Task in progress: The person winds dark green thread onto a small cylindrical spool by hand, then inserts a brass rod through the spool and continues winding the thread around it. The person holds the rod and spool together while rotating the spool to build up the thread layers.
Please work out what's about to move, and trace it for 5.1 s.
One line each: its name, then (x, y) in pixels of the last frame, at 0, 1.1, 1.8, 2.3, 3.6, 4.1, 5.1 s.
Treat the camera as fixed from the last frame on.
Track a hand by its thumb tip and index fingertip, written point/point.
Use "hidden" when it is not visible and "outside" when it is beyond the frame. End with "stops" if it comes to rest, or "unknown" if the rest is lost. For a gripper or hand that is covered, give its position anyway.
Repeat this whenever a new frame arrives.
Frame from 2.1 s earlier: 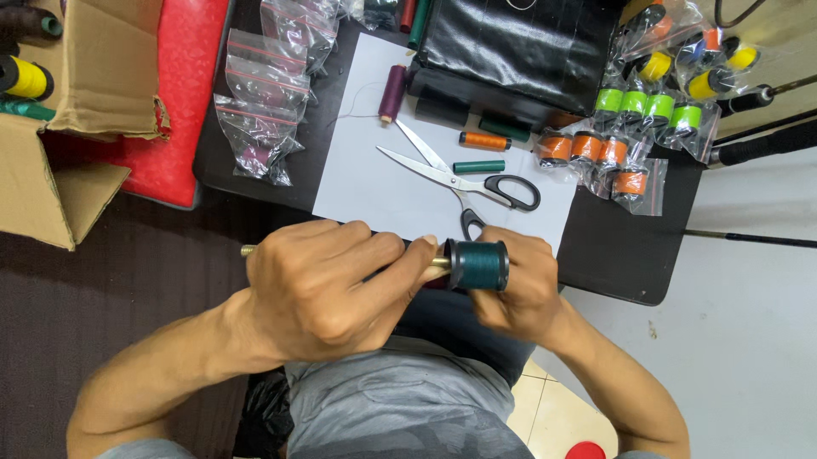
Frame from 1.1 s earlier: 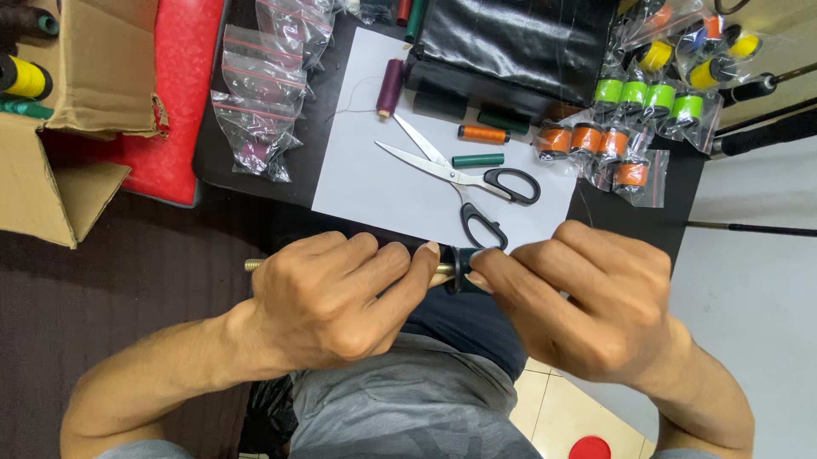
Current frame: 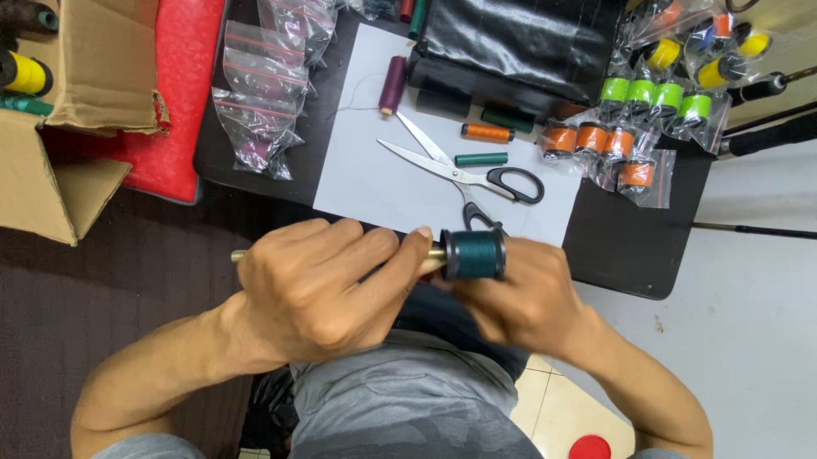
spool of dark green thread: (474, 254) (490, 299) (469, 252) (480, 296) (467, 281) (481, 289) (479, 267)
brass rod: (363, 255) (377, 291) (363, 255) (375, 286) (372, 283) (372, 283) (365, 268)
left hand: (426, 253)/(421, 233) (431, 296)/(434, 274) (429, 254)/(420, 235) (428, 285)/(429, 271) (428, 278)/(430, 265) (430, 273)/(428, 267) (419, 266)/(421, 248)
right hand: (443, 280)/(448, 281) (492, 208)/(480, 216) (464, 322)/(468, 305) (480, 259)/(487, 253) (486, 292)/(502, 291) (500, 249)/(505, 253) (472, 264)/(481, 280)

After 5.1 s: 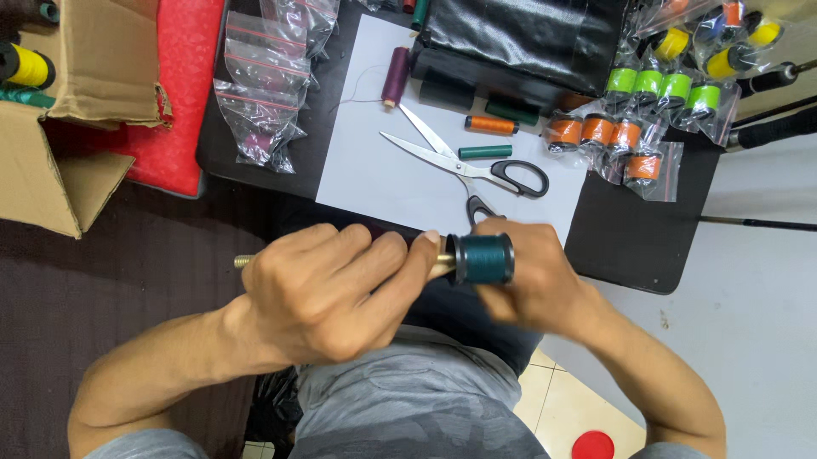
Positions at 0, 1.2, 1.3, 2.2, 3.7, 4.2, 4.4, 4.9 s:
spool of dark green thread: (483, 259) (480, 258) (477, 251) (497, 298) (498, 300) (477, 242) (483, 258) (480, 285)
brass rod: (368, 260) (367, 257) (367, 252) (382, 288) (383, 288) (366, 245) (376, 257) (377, 275)
left hand: (422, 257)/(424, 240) (421, 254)/(423, 241) (424, 247)/(423, 231) (441, 295)/(443, 275) (440, 299)/(441, 273) (419, 240)/(421, 222) (435, 257)/(435, 238) (438, 272)/(437, 255)
right hand: (476, 258)/(485, 273) (465, 244)/(445, 234) (460, 264)/(453, 271) (496, 213)/(494, 217) (493, 215)/(489, 221) (453, 305)/(456, 293) (484, 313)/(489, 293) (488, 245)/(494, 249)

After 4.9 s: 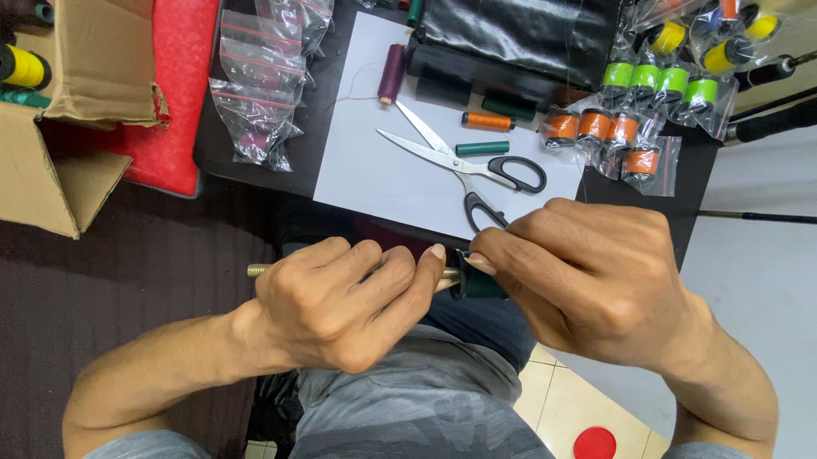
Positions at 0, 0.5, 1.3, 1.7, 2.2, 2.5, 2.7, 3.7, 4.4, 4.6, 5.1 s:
spool of dark green thread: (476, 282) (487, 275) (463, 278) (487, 292) (468, 244) (467, 244) (475, 261) (472, 243) (478, 292) (488, 297) (474, 257)
brass rod: (373, 273) (369, 272) (372, 272) (372, 287) (357, 248) (358, 249) (366, 263) (360, 247) (370, 280) (371, 289) (356, 260)
left hand: (434, 269)/(433, 252) (425, 275)/(425, 252) (434, 266)/(430, 252) (427, 292)/(432, 268) (410, 250)/(412, 223) (414, 252)/(416, 225) (428, 262)/(425, 242) (406, 251)/(416, 222) (429, 288)/(433, 255) (426, 302)/(433, 269) (420, 268)/(417, 230)
right hand: (484, 241)/(490, 245) (459, 236)/(454, 233) (479, 265)/(500, 270) (478, 212)/(471, 220) (446, 272)/(431, 272) (450, 306)/(466, 304) (468, 297)/(483, 294) (442, 272)/(437, 274) (476, 262)/(501, 266) (484, 232)/(484, 228) (478, 255)/(502, 282)

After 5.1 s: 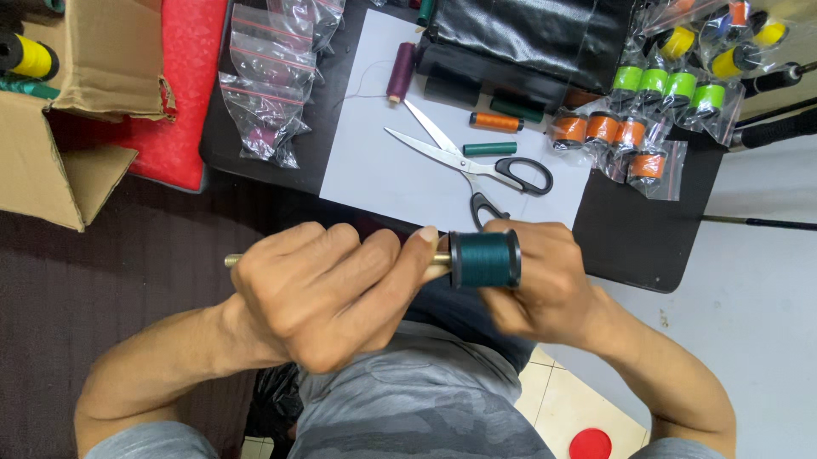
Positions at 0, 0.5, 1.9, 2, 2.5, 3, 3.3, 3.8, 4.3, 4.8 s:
spool of dark green thread: (485, 259) (483, 253) (493, 279) (493, 275) (477, 206) (466, 186) (465, 180) (478, 173) (487, 165) (492, 160)
brass rod: (366, 260) (368, 257) (384, 268) (385, 266) (430, 210) (436, 214) (435, 203) (428, 195) (421, 196) (414, 180)
left hand: (431, 269)/(428, 231) (421, 255)/(424, 230) (428, 282)/(476, 256) (427, 273)/(478, 253) (443, 211)/(463, 178) (448, 207)/(466, 181) (447, 200)/(458, 173) (453, 189)/(457, 168) (454, 176)/(476, 172) (449, 168)/(467, 166)
right hand: (485, 256)/(509, 284) (470, 310)/(482, 305) (472, 226)/(463, 235) (472, 224)/(461, 236) (495, 222)/(491, 216) (506, 222)/(503, 194) (501, 217)/(498, 207) (484, 201)/(507, 172) (485, 198)/(511, 175) (486, 210)/(519, 176)

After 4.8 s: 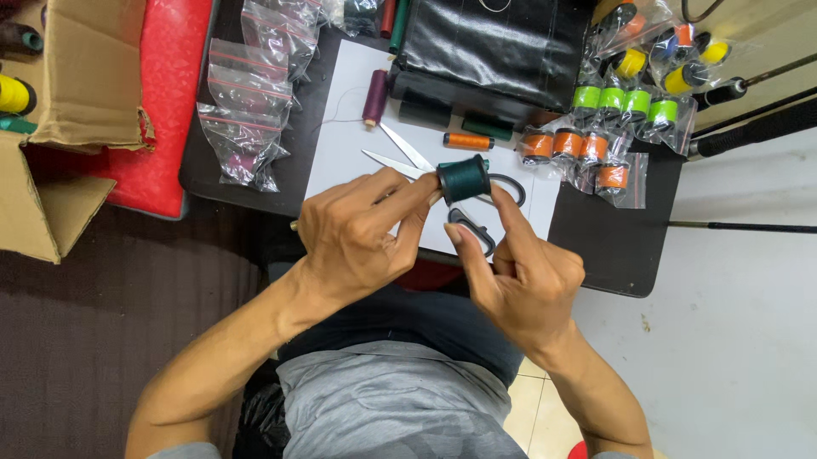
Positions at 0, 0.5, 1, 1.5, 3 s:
spool of dark green thread: (463, 179) (465, 213) (476, 271) (471, 225) (468, 241)
brass rod: (389, 200) (381, 212) (388, 251) (376, 226) (371, 240)
left hand: (422, 187)/(440, 184) (423, 209)/(430, 215) (435, 256)/(431, 264) (414, 218)/(435, 222) (410, 232)/(424, 231)
right hand: (461, 226)/(489, 192) (480, 251)/(488, 250) (489, 213)/(481, 212) (445, 272)/(448, 269) (440, 281)/(443, 281)

